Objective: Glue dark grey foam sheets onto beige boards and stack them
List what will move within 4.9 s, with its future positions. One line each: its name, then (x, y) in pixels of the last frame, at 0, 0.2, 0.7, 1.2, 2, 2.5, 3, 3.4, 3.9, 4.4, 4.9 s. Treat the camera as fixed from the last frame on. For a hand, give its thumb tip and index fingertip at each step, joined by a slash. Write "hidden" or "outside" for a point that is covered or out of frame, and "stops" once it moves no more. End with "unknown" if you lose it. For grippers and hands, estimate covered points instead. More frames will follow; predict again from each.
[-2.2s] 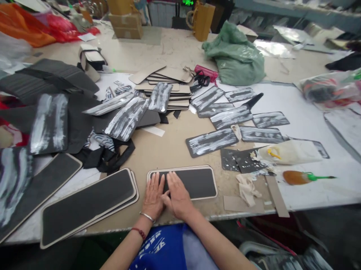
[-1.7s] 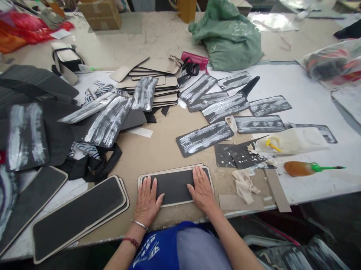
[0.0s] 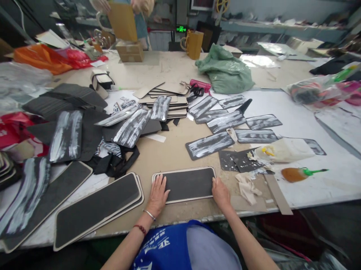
beige board faced with dark grey foam: (185, 185) (186, 185) (187, 188) (175, 182) (161, 173) (158, 178) (128, 197) (95, 211) stops
dark grey foam sheet with glue streaks: (210, 145) (210, 145) (210, 145) (210, 145) (210, 145) (210, 145) (210, 145) (210, 145) (210, 143) (180, 163) (188, 178)
left hand: (167, 190)/(167, 178) (167, 190)/(166, 178) (180, 180)/(179, 170) (163, 168)/(166, 171) (145, 166)/(149, 165) (143, 172)/(146, 169) (109, 200)/(107, 199) (94, 227)/(91, 228) (144, 204)/(143, 214) (156, 183)/(158, 185) (153, 171)/(153, 173)
right hand: (214, 180)/(213, 184) (215, 180)/(213, 186) (213, 172)/(213, 177) (180, 170)/(179, 169) (163, 181)/(163, 181) (161, 186)/(161, 185) (150, 197)/(153, 197) (142, 180)/(144, 179) (190, 152)/(191, 152) (183, 167)/(187, 169) (204, 183)/(210, 186)

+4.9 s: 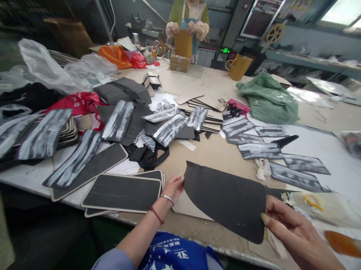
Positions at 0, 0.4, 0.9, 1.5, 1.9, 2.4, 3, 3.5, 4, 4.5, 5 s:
dark grey foam sheet with glue streaks: (225, 200) (206, 205) (204, 203) (205, 202) (205, 202) (205, 202) (203, 203) (201, 202) (203, 202) (202, 200) (203, 199)
beige rounded board: (191, 207) (191, 207) (191, 207) (191, 207) (191, 207) (191, 207) (191, 207) (191, 207) (191, 207) (212, 200) (209, 200)
left hand: (187, 177)/(184, 179) (177, 197)/(172, 199) (183, 198)/(175, 204) (176, 199)/(175, 204) (175, 199)/(174, 203) (194, 198)/(194, 184) stops
right hand: (261, 215)/(262, 220) (246, 218)/(249, 224) (240, 211)/(241, 215) (237, 209)/(239, 214) (236, 210)/(238, 214) (237, 210)/(238, 214) (235, 207)/(235, 205) (217, 200)/(221, 184) (239, 204)/(238, 197) (241, 213)/(236, 208) (240, 209)/(236, 208)

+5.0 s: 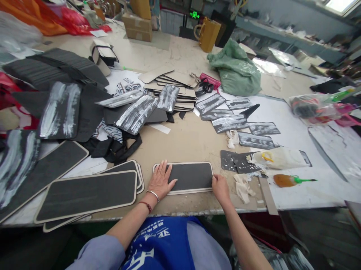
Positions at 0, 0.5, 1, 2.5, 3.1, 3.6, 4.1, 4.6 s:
dark grey foam sheet with glue streaks: (184, 177) (186, 176) (187, 171) (163, 177) (160, 177) (139, 176) (112, 176) (103, 173)
beige rounded board: (184, 178) (186, 176) (187, 171) (160, 179) (159, 177) (138, 176) (110, 176) (100, 173)
left hand: (174, 180)/(171, 165) (174, 180)/(171, 165) (181, 160)/(179, 155) (150, 164)/(149, 155) (147, 162)/(143, 155) (122, 168)/(117, 166) (91, 172)/(87, 173) (84, 168)/(80, 169)
right hand: (215, 177)/(212, 177) (210, 174)/(209, 175) (208, 163)/(204, 162) (165, 171)/(166, 169) (171, 187)/(169, 186) (164, 184)/(163, 184) (138, 181)/(143, 180) (118, 188)/(128, 187)

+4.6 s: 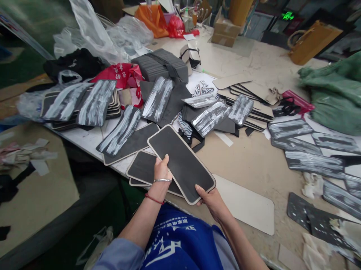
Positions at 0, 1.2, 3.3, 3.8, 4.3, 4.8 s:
dark grey foam sheet with glue streaks: (180, 164) (179, 168) hidden (148, 168) stops
beige rounded board: (180, 164) (179, 168) hidden (148, 168) stops
dark grey foam sheet with glue streaks: (240, 110) (240, 110) (240, 110) (242, 107) (316, 112) (306, 159)
left hand: (169, 153)/(164, 151) (152, 157)/(150, 156) unknown
right hand: (194, 185)/(194, 185) (208, 182)/(207, 188) (239, 135)/(238, 137) (249, 122)/(247, 123) (327, 118)/(317, 121) outside

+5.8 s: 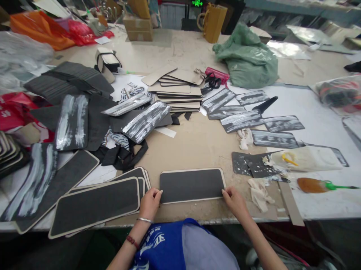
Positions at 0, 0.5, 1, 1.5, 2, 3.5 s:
left hand: (161, 191)/(160, 198) (163, 190)/(161, 198) (163, 189)/(162, 197) (163, 189)/(162, 196) (163, 190)/(161, 197) (182, 186)/(180, 172)

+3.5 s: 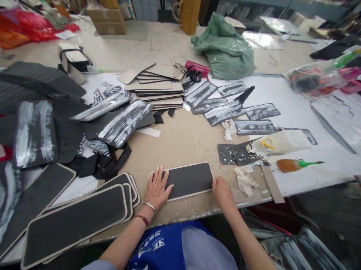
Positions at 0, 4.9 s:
dark grey foam sheet with glue streaks: (183, 181) (116, 174)
beige rounded board: (183, 181) (116, 174)
small bunch of beige boards: (155, 88) (181, 152)
left hand: (171, 185)/(168, 171) (155, 176)/(155, 163)
right hand: (215, 180)/(214, 183) (191, 162)/(192, 156)

